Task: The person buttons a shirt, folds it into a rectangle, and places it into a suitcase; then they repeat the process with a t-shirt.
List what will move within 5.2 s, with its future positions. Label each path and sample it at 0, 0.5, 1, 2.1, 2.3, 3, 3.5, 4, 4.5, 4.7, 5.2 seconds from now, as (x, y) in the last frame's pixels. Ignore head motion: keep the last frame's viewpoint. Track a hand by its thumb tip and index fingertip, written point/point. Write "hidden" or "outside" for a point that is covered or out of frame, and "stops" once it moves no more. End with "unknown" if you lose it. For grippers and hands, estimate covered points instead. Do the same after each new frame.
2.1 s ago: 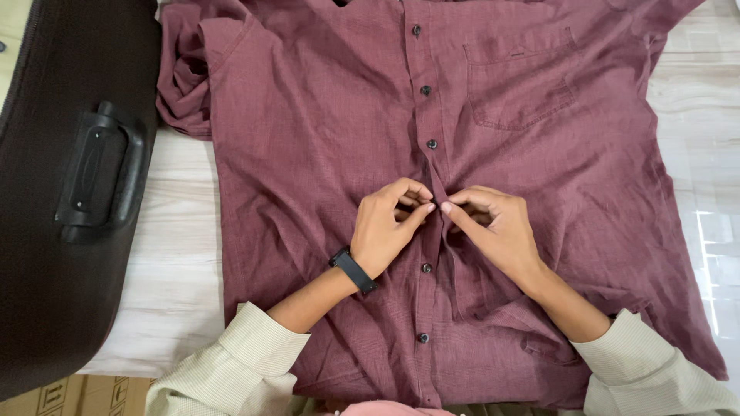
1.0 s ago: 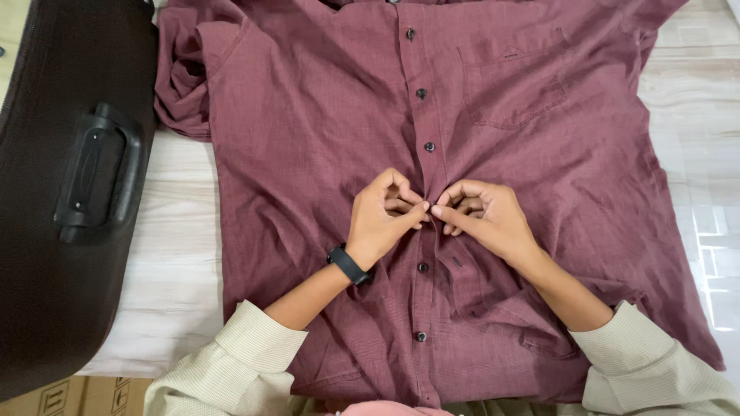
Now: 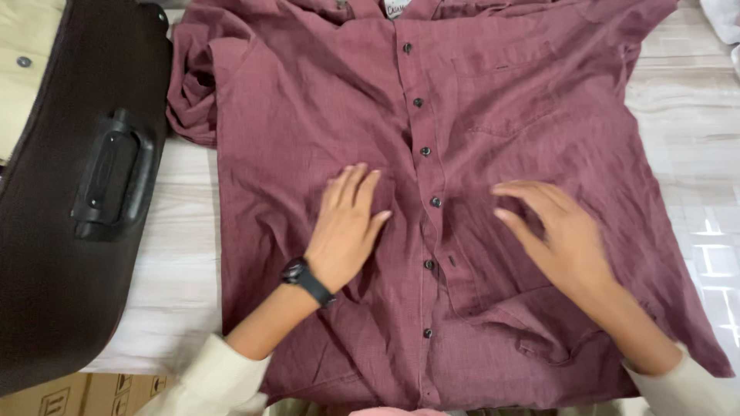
maroon button-up shirt: (430, 183) (419, 144) (417, 127) (421, 136) (420, 139) (422, 144) (423, 145) (424, 147) (424, 148) (424, 149) (427, 144)
left hand: (384, 213)/(374, 173) (357, 135)/(349, 95) (409, 248)/(404, 211) (413, 166)/(408, 157) (413, 170)/(406, 166) (413, 176)/(417, 164) (419, 174)/(417, 166) (419, 174)/(412, 171) (418, 178)/(409, 173) (420, 176)/(408, 174) (419, 200)/(417, 188)
right hand: (502, 218)/(502, 196) (508, 151)/(509, 107) (493, 220)/(502, 202) (442, 166)/(447, 158) (445, 165)/(448, 157) (431, 181)/(432, 175) (432, 183)/(436, 176) (436, 183)/(433, 174) (436, 178)/(433, 176) (437, 177)/(435, 178) (441, 202)/(447, 187)

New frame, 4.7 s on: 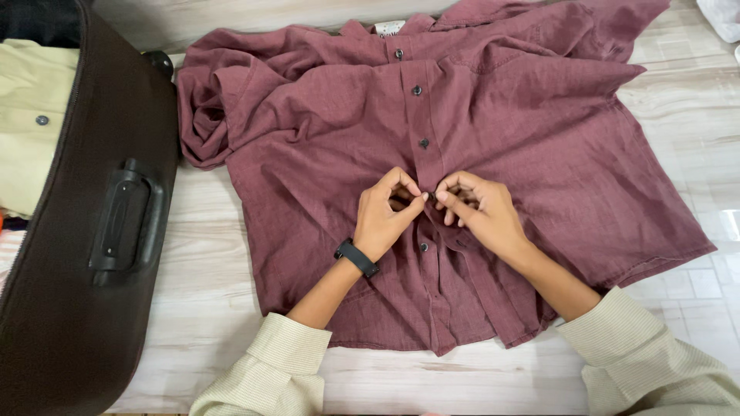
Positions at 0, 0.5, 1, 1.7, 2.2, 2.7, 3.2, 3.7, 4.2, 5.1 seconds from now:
maroon button-up shirt: (427, 169) (430, 164) (430, 166) (435, 174) (433, 175) (432, 174) (433, 175) (433, 175) (435, 172) (439, 232)
left hand: (424, 195)/(413, 193) (425, 218)/(423, 207) (429, 247)/(422, 242) (433, 251)/(431, 245) (432, 251)/(432, 246) (438, 255)/(432, 245) (434, 254)/(428, 251) (434, 256)/(425, 254) (371, 201)/(351, 150) (402, 255)/(383, 246)
right hand: (441, 195)/(439, 196) (447, 220)/(452, 204) (460, 237)/(463, 235) (455, 252)/(448, 253) (457, 251)/(447, 251) (443, 264)/(448, 258) (446, 261)/(446, 254) (448, 258)/(446, 250) (564, 156)/(598, 124) (527, 170)/(569, 138)

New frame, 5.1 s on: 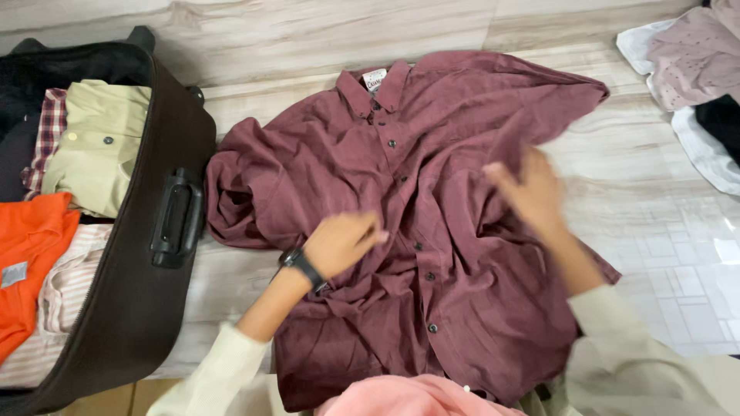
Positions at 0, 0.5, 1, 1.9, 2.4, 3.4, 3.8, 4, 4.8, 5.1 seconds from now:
maroon button-up shirt: (422, 225) (384, 245) (360, 252) (451, 58) (416, 180) (400, 192) (382, 184) (384, 178) (358, 171) (363, 174)
left hand: (386, 235)/(371, 230) (448, 161)/(450, 147) (264, 191)/(260, 175) (239, 13)/(232, 3) (302, 250)/(315, 226) (410, 186)/(399, 149) (414, 188)/(403, 152) (412, 188)/(402, 148) (339, 156)/(309, 127) (394, 176)/(375, 135)
right hand: (491, 170)/(526, 144) (402, 259)/(399, 219) (413, 250)/(432, 215) (550, 45)/(556, 19) (535, 234)/(507, 214) (495, 186)/(510, 144) (473, 116)/(448, 117) (493, 95)/(504, 76) (496, 163)/(520, 139) (461, 125)/(466, 107)

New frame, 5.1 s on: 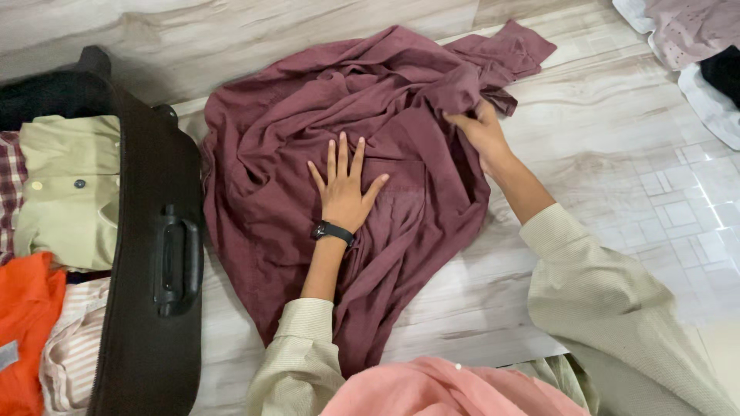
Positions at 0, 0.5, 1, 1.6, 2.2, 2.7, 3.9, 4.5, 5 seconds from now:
maroon button-up shirt: (353, 179) (384, 172) (418, 210) (444, 218) (459, 243) (420, 219) (426, 229) (435, 201) (411, 187)
left hand: (386, 178)/(360, 138) (382, 184)/(361, 143) (441, 244)/(429, 198) (335, 154)/(320, 123) (347, 197)/(320, 174) (245, 99)/(208, 85) (362, 171)/(336, 135) (325, 119)/(302, 90) (295, 72)/(262, 48)
right hand: (450, 117)/(452, 96) (672, 177)/(711, 161) (509, 140)/(519, 121) (538, 180)/(570, 139) (559, 165)/(572, 114) unknown

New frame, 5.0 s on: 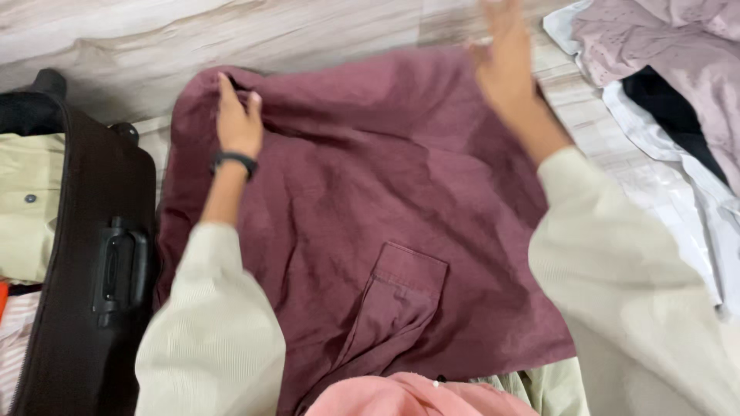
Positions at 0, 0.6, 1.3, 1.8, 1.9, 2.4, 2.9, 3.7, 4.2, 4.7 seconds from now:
maroon button-up shirt: (382, 208) (409, 207) (405, 196) (399, 217) (396, 210) (394, 202) (370, 167) (397, 195) (407, 199) (410, 198)
left hand: (256, 95)/(220, 72) (299, 182)/(277, 153) (341, 243)/(338, 208) (405, 364)/(424, 304) (385, 346)/(405, 295) (336, 322)/(316, 254) (330, 198)/(297, 145) (393, 251)/(340, 206) (332, 242)/(290, 216) (243, 120)/(207, 90)
right hand: (469, 50)/(481, 6) (498, 137)/(511, 102) (505, 207)/(511, 168) (511, 360)/(488, 287) (533, 341)/(510, 284) (656, 299)/(622, 263) (569, 144)/(582, 130) (595, 164)/(613, 147) (394, 241)/(388, 219) (395, 227)/(396, 211)

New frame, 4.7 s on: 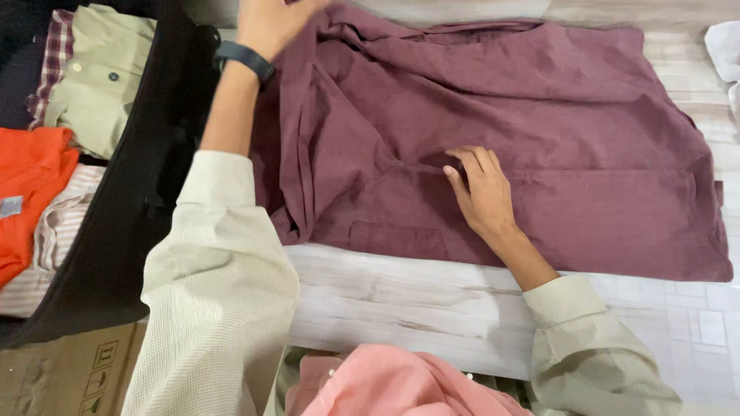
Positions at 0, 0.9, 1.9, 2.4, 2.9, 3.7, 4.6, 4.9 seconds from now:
maroon button-up shirt: (468, 144) (439, 147) (438, 149) (429, 145) (432, 148) (436, 147) (448, 145) (461, 140)
left hand: (318, 14)/outside (259, 175)/(248, 175) (244, 177)/(227, 181) (247, 213)/(239, 218) (204, 192)/(211, 194) (234, 203)/(224, 209) (340, 95)/(311, 49) (312, 36)/(306, 28)
right hand: (446, 169)/(452, 153) (443, 176)/(451, 151) (441, 181)/(451, 152) (443, 180)/(455, 147) (441, 183)/(450, 152) (442, 183)/(445, 162) (436, 180)/(441, 157) (435, 179)/(440, 157)

